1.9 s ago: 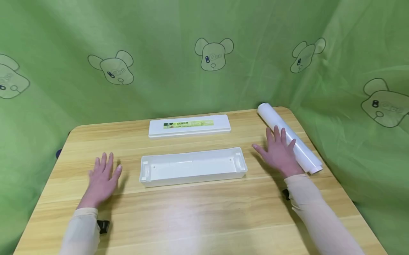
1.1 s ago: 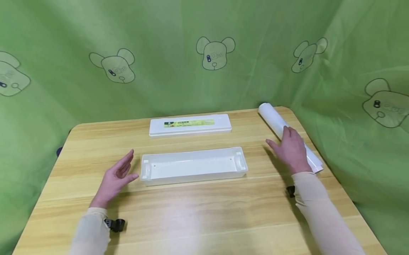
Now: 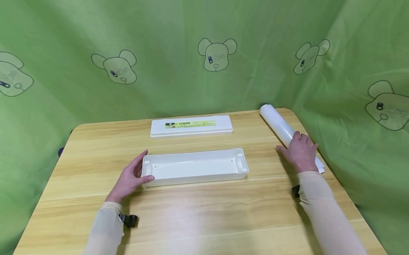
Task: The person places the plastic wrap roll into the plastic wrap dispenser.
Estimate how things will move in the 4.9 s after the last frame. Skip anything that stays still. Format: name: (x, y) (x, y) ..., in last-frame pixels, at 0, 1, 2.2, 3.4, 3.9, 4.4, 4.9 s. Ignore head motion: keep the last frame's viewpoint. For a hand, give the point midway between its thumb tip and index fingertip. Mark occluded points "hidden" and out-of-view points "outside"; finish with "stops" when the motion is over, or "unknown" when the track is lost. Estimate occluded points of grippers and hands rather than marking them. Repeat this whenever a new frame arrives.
plastic wrap roll: (291, 139) (292, 138) (294, 138) (285, 135) (279, 133) (272, 132) (265, 131)
right hand: (296, 141) (302, 144) (304, 142) (294, 138) (290, 137) (283, 135) (277, 133)

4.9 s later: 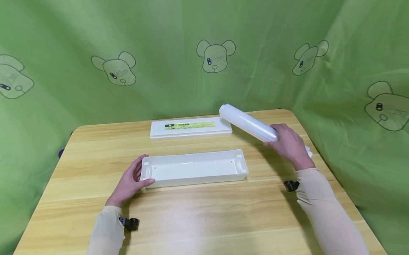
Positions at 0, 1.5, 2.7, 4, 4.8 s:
plastic wrap roll: (265, 132) (243, 131) (231, 134) (219, 140) (211, 144)
right hand: (277, 134) (260, 134) (247, 135) (237, 140) (231, 144)

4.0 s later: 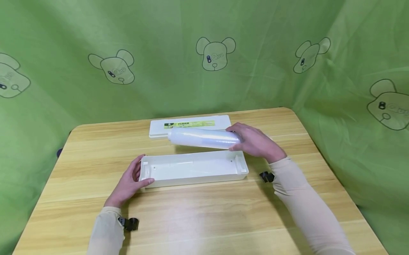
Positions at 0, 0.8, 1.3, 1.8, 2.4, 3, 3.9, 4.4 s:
plastic wrap roll: (219, 140) (211, 144) (207, 147) (203, 151) (197, 155) (194, 158) (192, 162) (192, 164)
right hand: (237, 139) (231, 144) (227, 147) (222, 150) (217, 154) (214, 156) (212, 160) (212, 162)

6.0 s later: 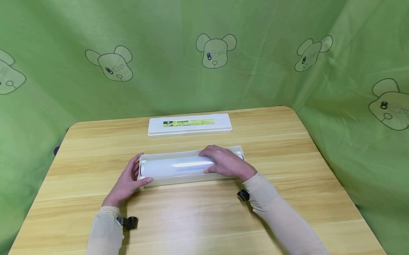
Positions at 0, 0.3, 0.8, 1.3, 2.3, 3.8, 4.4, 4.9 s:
right hand: (211, 163) (211, 163) (212, 162) (215, 154) (227, 131) (233, 119) stops

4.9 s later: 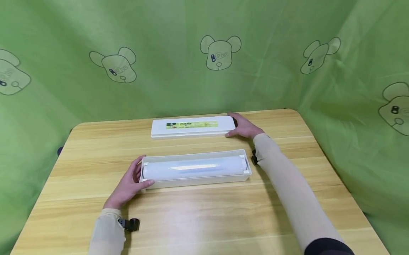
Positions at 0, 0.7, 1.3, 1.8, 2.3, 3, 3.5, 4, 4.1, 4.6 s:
right hand: (237, 124) (237, 125) (238, 126) (239, 126) (241, 126) (242, 126) (243, 126) (243, 128) stops

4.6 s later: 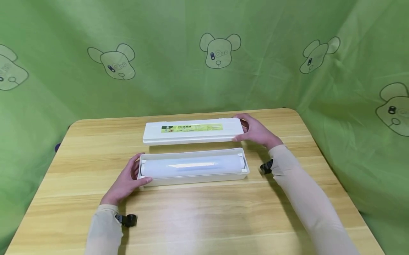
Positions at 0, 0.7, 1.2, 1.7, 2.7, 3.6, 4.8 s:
white dispenser lid with green label: (193, 130) (193, 133) (192, 134) (193, 136) (192, 140) (191, 143) (191, 147)
left hand: (158, 164) (159, 164) (158, 164) (155, 153) (157, 142) (155, 143) (154, 149)
right hand: (243, 129) (244, 131) (243, 132) (246, 134) (245, 136) (246, 137) (248, 142)

